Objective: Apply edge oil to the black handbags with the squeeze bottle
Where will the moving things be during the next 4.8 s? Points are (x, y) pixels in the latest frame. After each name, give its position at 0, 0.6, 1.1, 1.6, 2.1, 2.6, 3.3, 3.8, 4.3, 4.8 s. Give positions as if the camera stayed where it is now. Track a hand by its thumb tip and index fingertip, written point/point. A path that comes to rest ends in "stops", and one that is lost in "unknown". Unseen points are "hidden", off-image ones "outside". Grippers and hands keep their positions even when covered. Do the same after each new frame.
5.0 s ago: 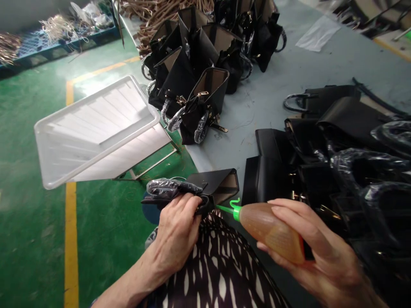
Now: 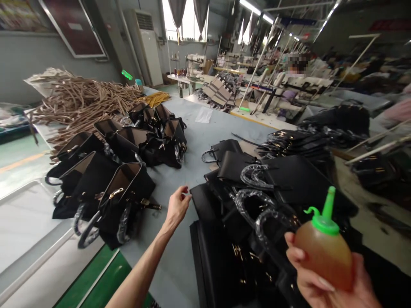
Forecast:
squeeze bottle with green nozzle: (323, 252) (329, 289) (316, 264) (365, 270) outside outside (283, 263) outside (218, 193) (237, 219)
black handbag with wrapped handles: (283, 181) (283, 181) (283, 181) (283, 181) (293, 179) (240, 175) (189, 205) (235, 268) (233, 290) (226, 294)
left hand: (189, 194)/(189, 189) (208, 233)/(196, 241) (202, 216)/(202, 216) (244, 176)/(249, 164) (304, 192)/(293, 181) (228, 167)/(219, 175) (171, 277)/(155, 245) outside outside (196, 267)/(203, 243)
right hand: (345, 259)/(306, 233) outside/(306, 256) (346, 275)/(299, 239) (404, 280)/(333, 243) outside/(397, 278) outside/(399, 275) (305, 242)/(263, 236) outside/(351, 296) (227, 183)/(212, 192) (248, 211)/(228, 212)

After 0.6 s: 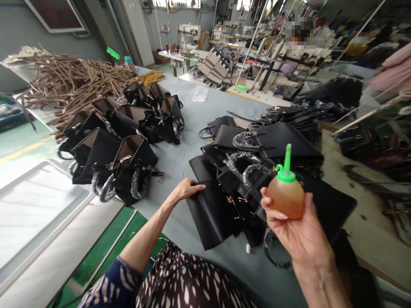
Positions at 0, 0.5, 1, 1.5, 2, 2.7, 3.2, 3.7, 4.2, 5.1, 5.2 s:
squeeze bottle with green nozzle: (286, 195) (281, 185) (314, 185) (355, 203) (351, 197) (252, 171) (328, 212) (212, 152) (226, 162) (211, 196) (213, 199)
black handbag with wrapped handles: (276, 145) (276, 145) (276, 145) (278, 142) (231, 137) (187, 156) (227, 209) (225, 224) (219, 224) (211, 236) (211, 237)
left hand: (205, 186)/(196, 193) (200, 175)/(201, 175) (235, 140)/(240, 130) (282, 146)/(275, 140) (218, 119)/(212, 130) (177, 173)/(165, 165) (228, 260)/(227, 243) (230, 287)/(232, 264) (196, 202)/(201, 190) (172, 241)/(168, 250) (172, 247)/(173, 250)
right hand: (304, 196)/(276, 184) (297, 182)/(273, 176) (334, 182)/(298, 177) (392, 206)/(336, 190) (395, 202)/(332, 181) (267, 156)/(240, 156) (320, 217)/(299, 195) (220, 143)/(207, 151) (234, 154)/(219, 160) (219, 178)/(206, 184) (219, 181)/(208, 186)

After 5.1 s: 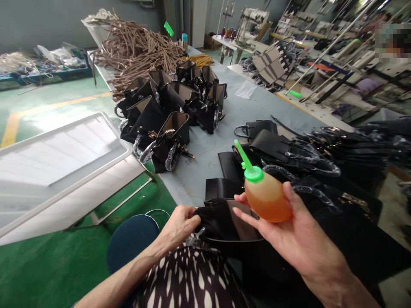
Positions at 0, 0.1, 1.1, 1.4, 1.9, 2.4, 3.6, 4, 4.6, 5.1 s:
squeeze bottle with green nozzle: (266, 196) (267, 199) (264, 227) (277, 229) (221, 198) (236, 192) (210, 172) (212, 171) (215, 173) (214, 174)
black handbag with wrapped handles: (231, 231) (230, 232) (231, 248) (222, 253) (172, 232) (185, 208) (177, 200) (176, 202) (184, 202) (183, 201)
left hand: (197, 219)/(193, 226) (195, 224)/(196, 228) (217, 243)/(212, 237) (199, 250)/(215, 244) (165, 214)/(176, 210) (167, 188)/(169, 186) (140, 192)/(140, 186) (145, 195)/(148, 189) (174, 189)/(162, 191) (164, 182)/(167, 187)
right hand: (287, 182)/(259, 182) (287, 184)/(259, 184) (279, 212)/(259, 203) (301, 210)/(268, 203) (237, 185)/(216, 187) (257, 180)/(230, 181) (222, 163)/(210, 164) (225, 161)/(213, 162) stops

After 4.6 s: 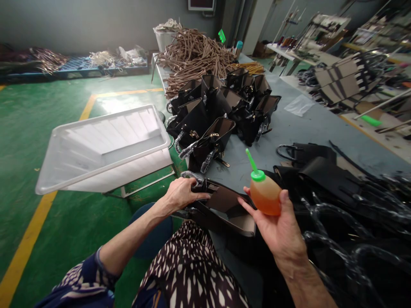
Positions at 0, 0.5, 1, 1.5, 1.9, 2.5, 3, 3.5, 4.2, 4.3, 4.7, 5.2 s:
squeeze bottle with green nozzle: (266, 194) (264, 196) (282, 242) (342, 252) (319, 243) (302, 233) (303, 240) (305, 237) (297, 228) (297, 229) (297, 230) (296, 237)
black handbag with wrapped handles: (217, 211) (215, 210) (206, 239) (196, 261) (188, 265) stops
left hand: (210, 195)/(195, 191) (201, 184)/(202, 190) (216, 186)/(212, 188) (225, 212)/(218, 210) (223, 216)/(215, 211) (222, 215)/(215, 212) (224, 217)/(214, 212) (224, 218)/(215, 212) (226, 214)/(216, 211) stops
right hand: (286, 188)/(266, 184) (284, 189)/(265, 185) (303, 230)/(273, 224) (337, 258)/(346, 226) (312, 253)/(321, 220) (295, 242)/(303, 213) (298, 251)/(303, 220) (302, 244)/(303, 215) (294, 235)/(295, 210) (295, 233)/(295, 210) (294, 232)/(295, 210) (293, 239)/(292, 216)

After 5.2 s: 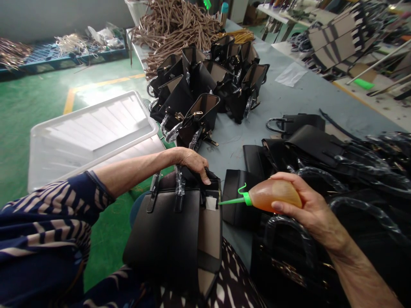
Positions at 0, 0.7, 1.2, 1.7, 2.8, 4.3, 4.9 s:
squeeze bottle with green nozzle: (274, 197) (274, 208) (274, 217) (273, 214) (267, 208) (236, 175) (235, 177)
black handbag with wrapped handles: (177, 234) (177, 233) (177, 231) (181, 215) (183, 195) (183, 179) (184, 179)
left hand: (210, 187)/(203, 187) (209, 186)/(200, 184) (207, 184)/(199, 183) (207, 174)/(200, 174) (204, 161)/(197, 162) (184, 168)/(179, 168) (185, 170)/(180, 169)
right hand: (270, 199)/(271, 179) (271, 212)/(270, 189) (271, 222)/(268, 197) (270, 219)/(268, 196) (263, 210)/(263, 190) (232, 179)/(238, 166) (231, 180)/(234, 168)

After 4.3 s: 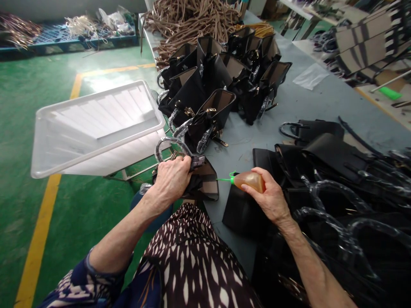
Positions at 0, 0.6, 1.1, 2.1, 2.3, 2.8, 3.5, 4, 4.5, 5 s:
squeeze bottle with green nozzle: (248, 181) (247, 183) (247, 183) (248, 190) (248, 191) (249, 188) (247, 188) (249, 193) (250, 200) (249, 205)
black handbag with wrapped handles: (190, 180) (191, 180) (192, 181) (193, 185) (192, 186) (190, 190) (190, 193) (189, 194) (189, 197) (189, 199)
left hand: (192, 168)/(186, 168) (193, 171)/(188, 169) (194, 173)/(189, 171) (196, 178)/(190, 175) (195, 182)/(189, 177) (196, 188)/(188, 183) (196, 192)/(190, 182) (194, 194)/(189, 186) (192, 200)/(188, 191) (183, 207)/(187, 195)
right hand: (243, 185)/(250, 171) (242, 187)/(246, 173) (243, 186)/(246, 173) (243, 194)/(244, 180) (244, 195)/(246, 181) (244, 193)/(248, 179) (242, 191)/(244, 177) (245, 196)/(248, 183) (246, 203)/(249, 189) (246, 207)/(249, 193)

